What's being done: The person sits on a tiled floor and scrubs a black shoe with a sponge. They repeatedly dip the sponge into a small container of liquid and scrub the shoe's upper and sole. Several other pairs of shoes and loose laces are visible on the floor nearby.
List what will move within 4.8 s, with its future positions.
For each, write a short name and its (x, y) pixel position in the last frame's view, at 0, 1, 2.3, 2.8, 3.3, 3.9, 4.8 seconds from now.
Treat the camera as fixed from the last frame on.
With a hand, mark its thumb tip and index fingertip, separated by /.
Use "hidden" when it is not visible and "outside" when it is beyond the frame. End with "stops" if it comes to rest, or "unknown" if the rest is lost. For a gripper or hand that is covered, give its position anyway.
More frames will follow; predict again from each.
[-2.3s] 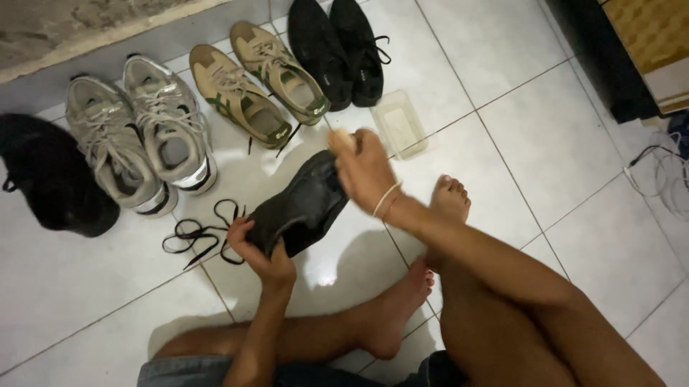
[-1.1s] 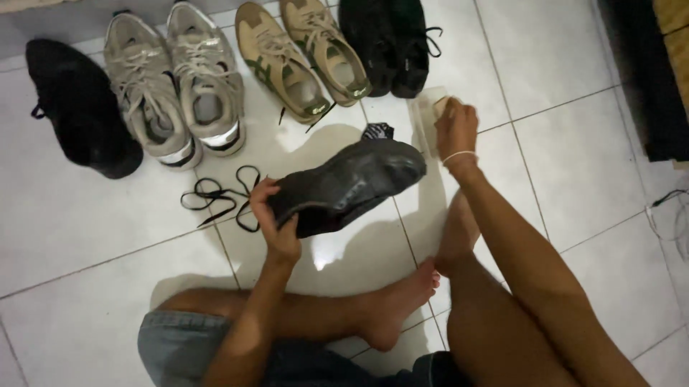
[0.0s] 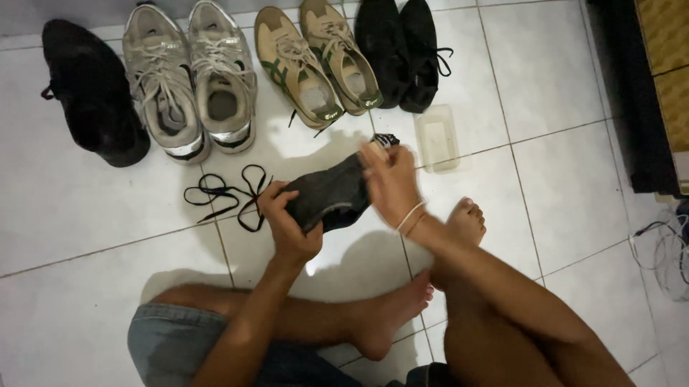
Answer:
black unlaced shoe: (332, 193) (349, 186) (357, 182) (366, 176) (347, 177) (365, 182) (340, 173)
tan scrubbing sponge: (376, 152) (402, 136) (356, 191) (353, 197) (377, 172) (355, 201) (397, 143)
left hand: (317, 207)/(297, 193) (316, 204)/(293, 187) (312, 207)/(292, 188) (323, 203)/(303, 186) (314, 200)/(298, 191) (316, 209)/(296, 191) (309, 197)/(286, 183)
right hand: (366, 169)/(361, 146) (395, 151)/(388, 126) (363, 210)/(345, 186) (356, 212)/(363, 202) (370, 188)/(371, 176) (351, 215)/(343, 198) (388, 160)/(385, 135)

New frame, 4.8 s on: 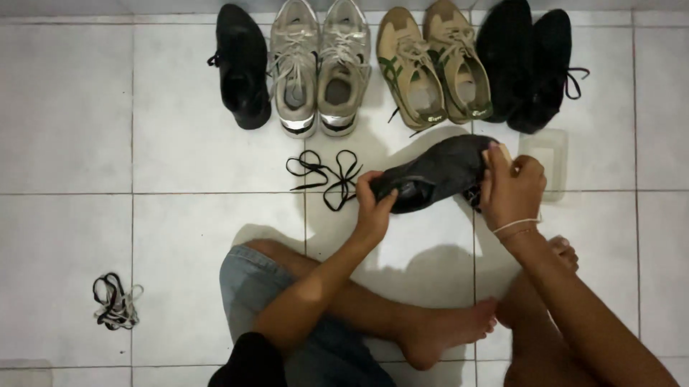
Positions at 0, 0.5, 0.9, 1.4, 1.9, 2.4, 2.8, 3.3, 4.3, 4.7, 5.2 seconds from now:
black unlaced shoe: (433, 174) (440, 179) (454, 181) (440, 176) (416, 165) (418, 187) (413, 181) (430, 181) (414, 164) (432, 175) (450, 180)
tan scrubbing sponge: (501, 156) (495, 143) (442, 186) (419, 201) (482, 173) (503, 137) (479, 154) (536, 143) (521, 138) (437, 192) (428, 204)
left hand: (397, 189)/(379, 172) (395, 201)/(386, 177) (401, 204)/(387, 174) (386, 204)/(373, 178) (370, 200)/(358, 180) (372, 214)/(368, 186) (377, 210)/(370, 179) (376, 210)/(381, 178) (390, 208)/(408, 208) (388, 222)/(400, 217) (395, 227)/(395, 205)
right hand: (486, 171)/(490, 145) (489, 160)/(491, 132) (440, 200)/(433, 183) (418, 216)/(414, 208) (471, 171)/(479, 191) (481, 157)/(495, 144) (469, 165)/(464, 151) (525, 155)/(523, 122) (505, 163)/(522, 134) (428, 198)/(435, 199) (426, 222)/(434, 213)

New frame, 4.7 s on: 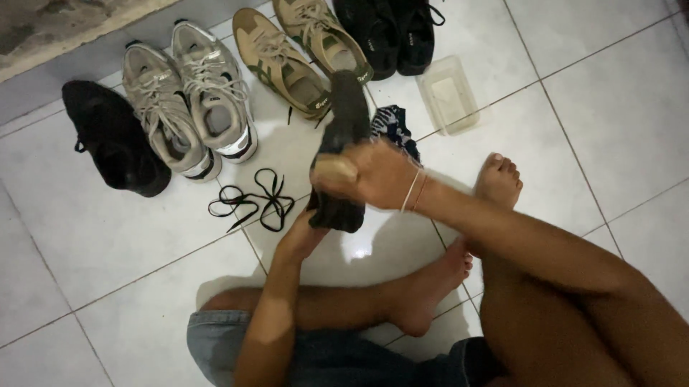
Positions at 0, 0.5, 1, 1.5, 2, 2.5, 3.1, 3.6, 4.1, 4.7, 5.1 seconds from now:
black unlaced shoe: (344, 145) (364, 141) (360, 131) (359, 142) (347, 143) (360, 140) (356, 136) (365, 132) (340, 133) (351, 136) (351, 136)
tan scrubbing sponge: (335, 172) (336, 186) (343, 183) (339, 225) (340, 221) (340, 209) (350, 182) (344, 207) (324, 223) (338, 189) (332, 208)
left hand: (326, 210)/(335, 199) (334, 211)/(327, 189) (328, 191)/(327, 178) (314, 182)/(330, 180) (316, 187)/(334, 183) (344, 200)/(329, 178) (320, 189)/(334, 181) (311, 190)/(328, 193) (300, 183)/(331, 180) (299, 186)/(335, 178) unknown
right hand: (328, 183)/(338, 179) (342, 204)/(346, 191) (354, 197)/(364, 189) (348, 235)/(332, 236) (344, 228)/(326, 229) (350, 227)/(358, 218) (344, 209)/(359, 192) (350, 220)/(344, 213) (335, 233)/(314, 234) (332, 209)/(350, 200) (327, 210)/(348, 201)

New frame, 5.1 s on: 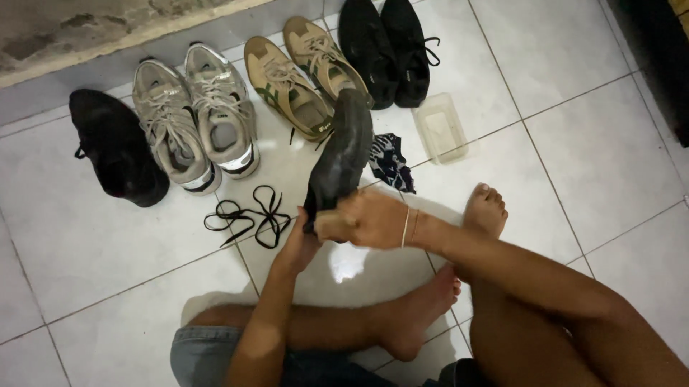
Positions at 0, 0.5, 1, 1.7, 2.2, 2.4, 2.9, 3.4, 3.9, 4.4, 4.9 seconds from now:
tan scrubbing sponge: (333, 224) (337, 213) (341, 185) (446, 125) (443, 122) (453, 119) (397, 112) (364, 140) (332, 207) (343, 207) (341, 205)
right hand: (328, 225)/(347, 218) (332, 207)/(353, 204) (331, 197)/(351, 208) (440, 141)/(444, 124) (442, 138)/(455, 111) (449, 131)/(463, 110) (399, 131)/(397, 103) (374, 150)/(368, 127) (332, 217)/(338, 217) (361, 221)/(359, 212) (339, 219)/(358, 221)

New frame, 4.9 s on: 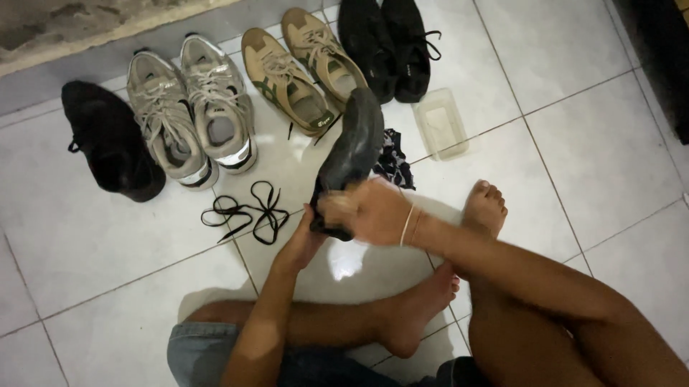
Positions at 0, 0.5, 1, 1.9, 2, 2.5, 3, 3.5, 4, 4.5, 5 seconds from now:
black unlaced shoe: (351, 159) (355, 165) (352, 177) (355, 183) (355, 181) (355, 173) (352, 172) (353, 173) (342, 164) (318, 154) (321, 155)
tan scrubbing sponge: (337, 205) (345, 183) (356, 172) (368, 135) (367, 144) (372, 143) (373, 146) (382, 122) (381, 122) (372, 132) (330, 198)
left hand: (301, 202)/(333, 198) (308, 203)/(328, 198) (307, 203)/(328, 200) (317, 198)/(332, 201) (319, 195)/(331, 202) (313, 198)/(329, 202) (307, 199)/(331, 198) (315, 204)/(321, 200) (308, 200)/(313, 189) (320, 208)/(306, 192) (325, 241)/(315, 187)
right hand: (335, 219)/(355, 221) (342, 196)/(351, 192) (341, 174)/(358, 186) (365, 156)/(356, 130) (366, 162)/(353, 134) (372, 160)/(361, 130) (372, 165)/(362, 132) (380, 140)/(373, 107) (382, 139)/(375, 107) (373, 149)/(366, 116) (334, 216)/(315, 188)

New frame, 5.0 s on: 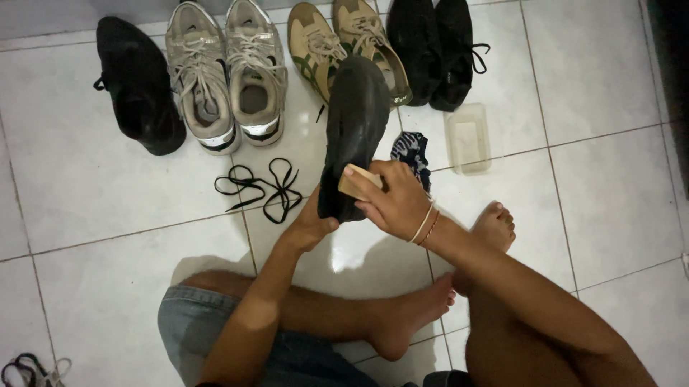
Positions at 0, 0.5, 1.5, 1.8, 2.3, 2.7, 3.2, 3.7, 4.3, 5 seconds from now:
black unlaced shoe: (353, 138) (374, 156) (374, 170) (371, 160) (367, 163) (350, 156) (366, 170) (367, 164) (390, 171) (381, 164)
tan scrubbing sponge: (358, 182) (431, 104) (395, 139) (365, 185) (362, 181) (358, 191) (404, 141) (388, 149) (370, 200) (497, 103)
left hand: (343, 225)/(338, 170) (358, 232)/(344, 175) (356, 235)/(347, 181) (355, 248)/(346, 183) (352, 241)/(345, 199) (322, 228)/(334, 196) (362, 250)/(359, 186) (365, 241)/(356, 191) (372, 246)/(356, 189) (364, 244)/(368, 193)
right hand: (359, 201)/(346, 169) (424, 122)/(431, 83) (392, 159)/(388, 128) (366, 202)/(354, 175) (492, 201)/(498, 199) (353, 205)/(344, 181) (397, 160)/(396, 132) (392, 162)/(393, 161) (366, 215)/(374, 204) (486, 117)/(499, 102)

